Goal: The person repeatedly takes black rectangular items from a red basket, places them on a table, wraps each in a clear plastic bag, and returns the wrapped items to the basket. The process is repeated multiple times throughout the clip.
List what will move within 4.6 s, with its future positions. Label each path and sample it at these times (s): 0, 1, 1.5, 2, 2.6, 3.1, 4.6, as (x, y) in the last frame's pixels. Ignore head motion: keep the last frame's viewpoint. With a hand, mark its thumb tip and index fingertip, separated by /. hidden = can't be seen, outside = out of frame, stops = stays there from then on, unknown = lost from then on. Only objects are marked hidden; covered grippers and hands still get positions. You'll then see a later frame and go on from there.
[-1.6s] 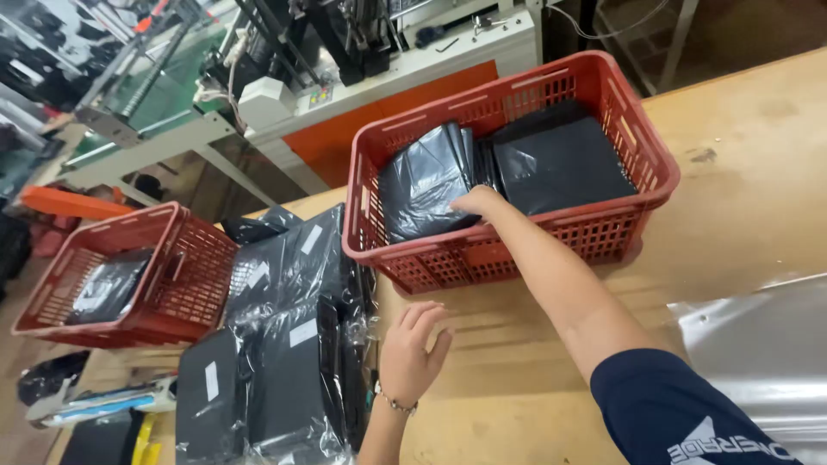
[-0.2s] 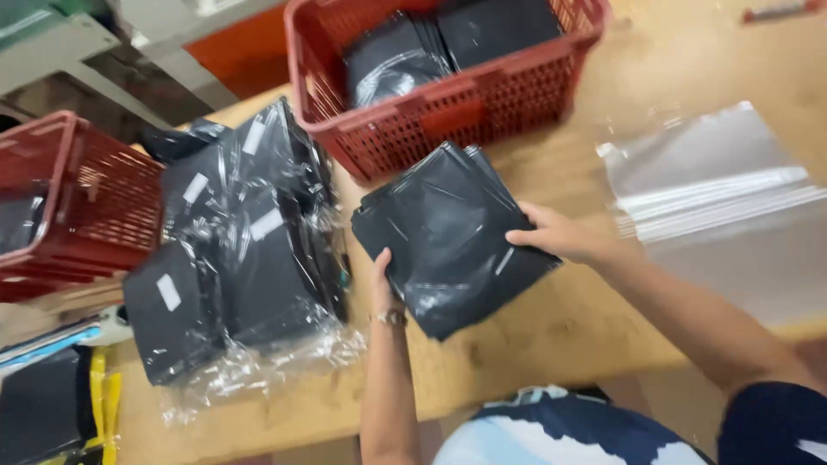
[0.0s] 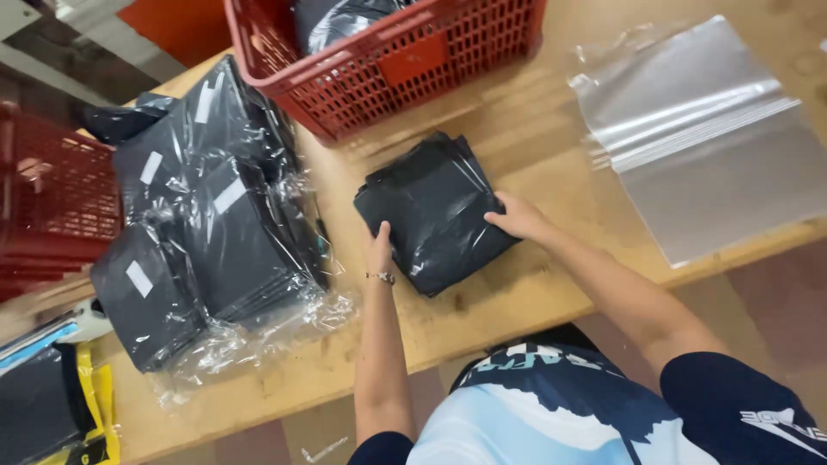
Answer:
stack of folded black plastic bags: (434, 213) (433, 202) (437, 208) (445, 202) (433, 211) (436, 212) (414, 256)
left hand: (390, 217)/(372, 210) (422, 266)/(414, 258) (401, 226)/(393, 224) (392, 229)/(384, 234) (417, 277)/(417, 277) (411, 260)/(413, 276) (395, 284)/(370, 284)
right hand: (483, 211)/(491, 195) (499, 197)/(507, 202) (484, 205)/(500, 193) (494, 189)/(498, 191) (499, 218)/(510, 215) (470, 215)/(482, 210) (475, 288)/(480, 263)

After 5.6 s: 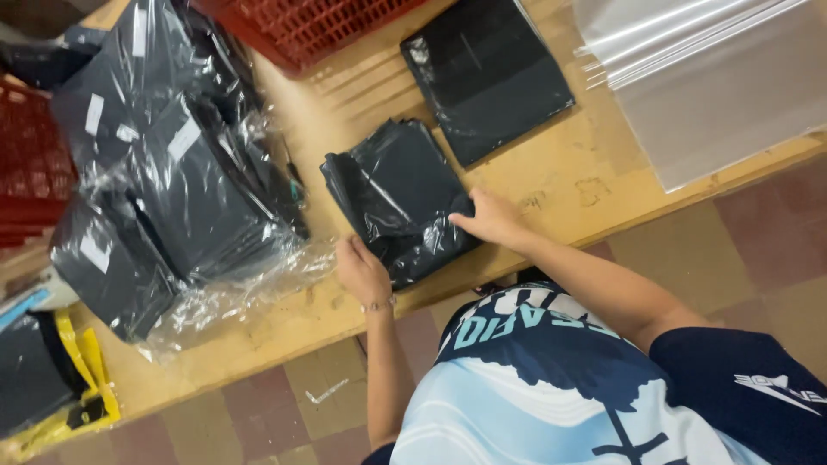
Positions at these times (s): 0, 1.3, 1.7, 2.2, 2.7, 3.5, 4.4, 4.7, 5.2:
stack of folded black plastic bags: (401, 200) (372, 192) (402, 209) (405, 211) (443, 96) (486, 69) (493, 75) stops
stack of folded black plastic bags: hidden outside outside outside outside outside outside outside (338, 85)
left hand: (353, 239)/(358, 238) (408, 70)/(395, 81) (348, 207)/(327, 208) (370, 230)/(356, 229) (409, 121)/(379, 105) (420, 63)/(397, 45) outside outside (402, 143)/(403, 141)
right hand: (450, 218)/(470, 201) (524, 75)/(553, 82) (477, 174)/(482, 161) (431, 196)/(452, 177) (489, 69)/(506, 53) (512, 2)/outside outside outside outside/(346, 30)

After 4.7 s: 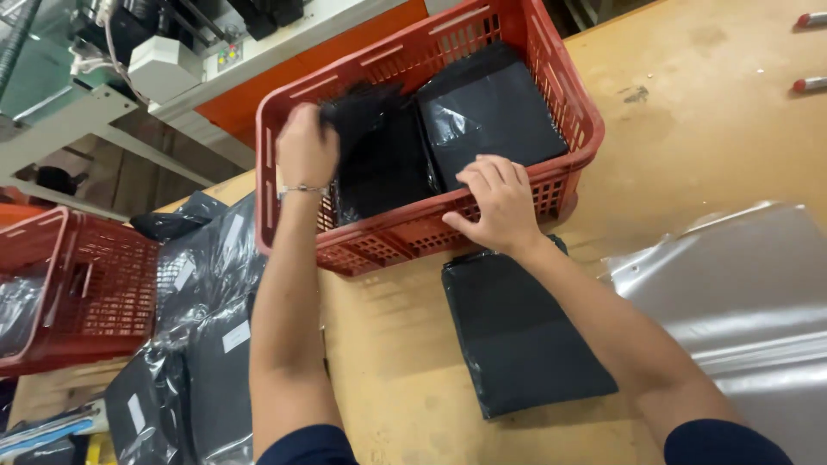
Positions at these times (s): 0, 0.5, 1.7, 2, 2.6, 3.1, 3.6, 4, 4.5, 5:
stack of folded black plastic bags: (355, 119) (353, 426) (408, 417) (408, 416) (406, 463) (526, 305) (521, 314) (481, 436) (466, 456) (470, 456)
pile of clear plastic bags: (730, 329) (730, 329) (730, 329) (730, 329) (730, 329) (730, 329) (730, 329) (730, 329) (761, 344) (708, 343)
left hand: (326, 127)/(320, 115) outside outside outside outside (476, 351)/(474, 367) (471, 337)/(458, 341) (424, 464)/(422, 451) outside (667, 348)/(673, 342)
right hand: (443, 215)/(460, 178) (428, 316)/(382, 325) (473, 460)/(483, 457) outside (416, 446)/(426, 429) (561, 281)/(567, 280) (558, 295)/(574, 297) (510, 422)/(511, 393) (678, 325)/(679, 311) (789, 228)/(797, 218)

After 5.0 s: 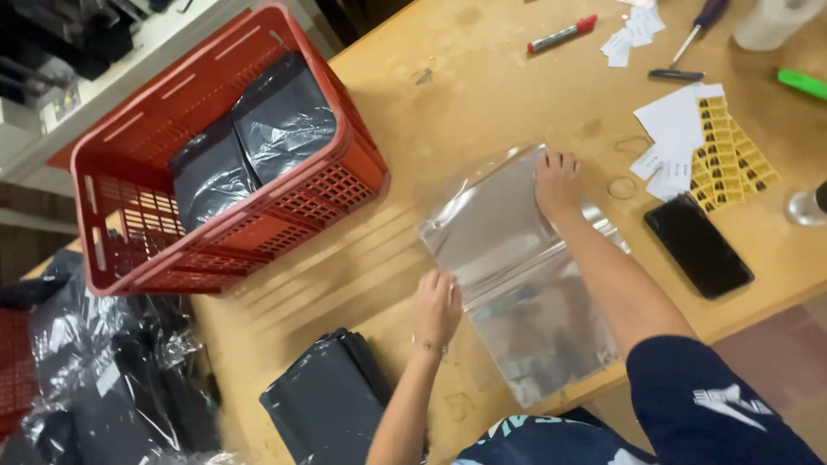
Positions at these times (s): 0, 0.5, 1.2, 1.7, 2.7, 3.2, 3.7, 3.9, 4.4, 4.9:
clear plastic bag: hidden hidden (521, 245) (519, 254) (348, 285) (308, 371) (300, 385) (303, 386) (296, 392) (302, 381)
left hand: (455, 287)/(455, 281) (450, 252)/(436, 231) (451, 240)/(452, 231) (442, 245)/(439, 238) (413, 377)/(416, 377) (300, 425)/(306, 428) (331, 443)/(332, 437) (356, 453)/(334, 434) (337, 449)/(336, 450) (337, 440)/(336, 437)
right hand: (538, 168)/(542, 159) (532, 168)/(528, 164) (535, 275)/(538, 272) (514, 259)/(519, 264) (348, 193)/(340, 189) outside/(352, 442) (349, 456)/(348, 434) (345, 449)/(350, 430) (341, 458)/(343, 436) (348, 430)/(353, 426)

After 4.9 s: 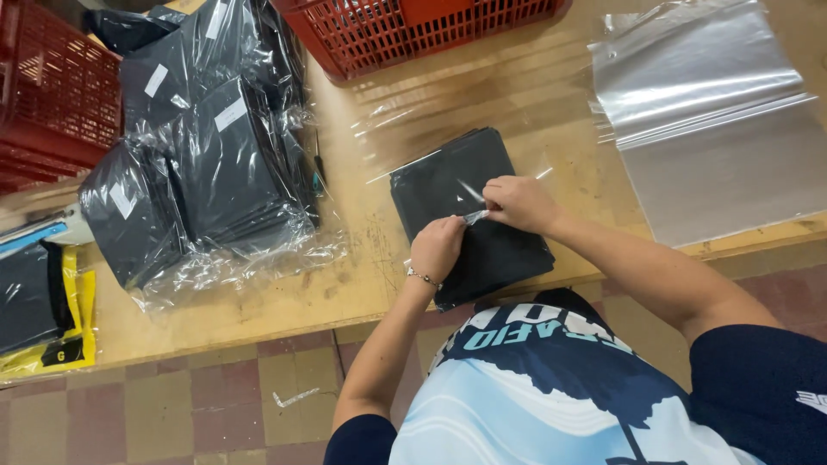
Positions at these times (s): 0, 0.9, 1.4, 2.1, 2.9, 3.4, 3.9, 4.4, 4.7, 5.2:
clear plastic bag: (452, 152) (453, 156) (446, 163) (429, 119) (420, 125) (440, 133) (454, 115) (455, 116) (456, 119) (458, 144)
left hand: (463, 226)/(463, 223) (463, 219)/(463, 222) (405, 242)/(406, 243) (356, 177)/(353, 173) (386, 197)/(381, 198) (406, 205)/(408, 208) (392, 163)/(401, 177) (413, 166)/(400, 177) (416, 160)/(403, 176) (396, 202)/(396, 206)
right hand: (484, 215)/(497, 207) (478, 213)/(491, 215) (533, 190)/(535, 189) (493, 56)/(505, 53) (484, 149)/(480, 139) (493, 155)/(490, 162) (518, 141)/(521, 150) (502, 149)/(523, 145) (501, 143)/(520, 151) (522, 152)/(529, 151)

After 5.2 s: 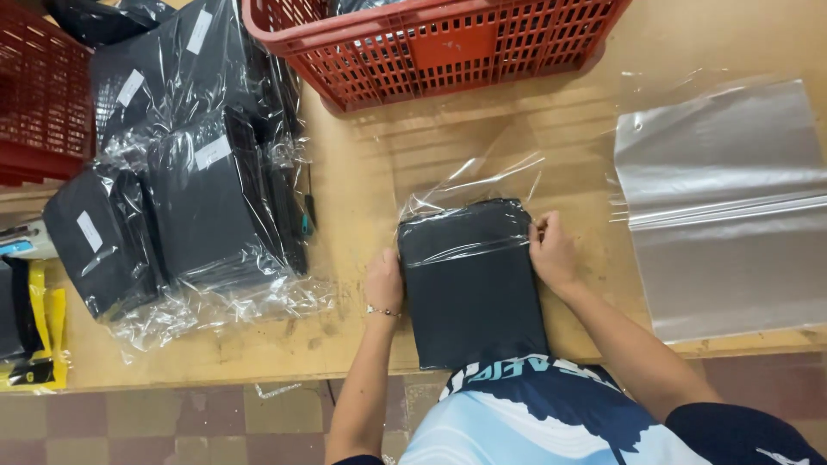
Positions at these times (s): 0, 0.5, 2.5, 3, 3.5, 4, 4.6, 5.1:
stack of folded black plastic bags: (472, 284) (464, 295) (494, 224) (491, 214) (495, 218) (499, 219) (496, 217) (415, 346)
clear plastic bag: (465, 200) (451, 253) (508, 239) (497, 221) (504, 231) (519, 233) (506, 229) (419, 348)
small white paper label: hidden hidden outside (764, 203) (514, 224) (503, 185) (489, 197) (387, 326)
left hand: (394, 259)/(394, 262) (410, 350)/(405, 323) unknown
right hand: (533, 227)/(540, 226) (540, 298)/(537, 294) outside (788, 189)/(776, 181) (533, 243)/(533, 218) (653, 259)/(644, 257) (532, 211)/(536, 210) (450, 343)/(432, 311)

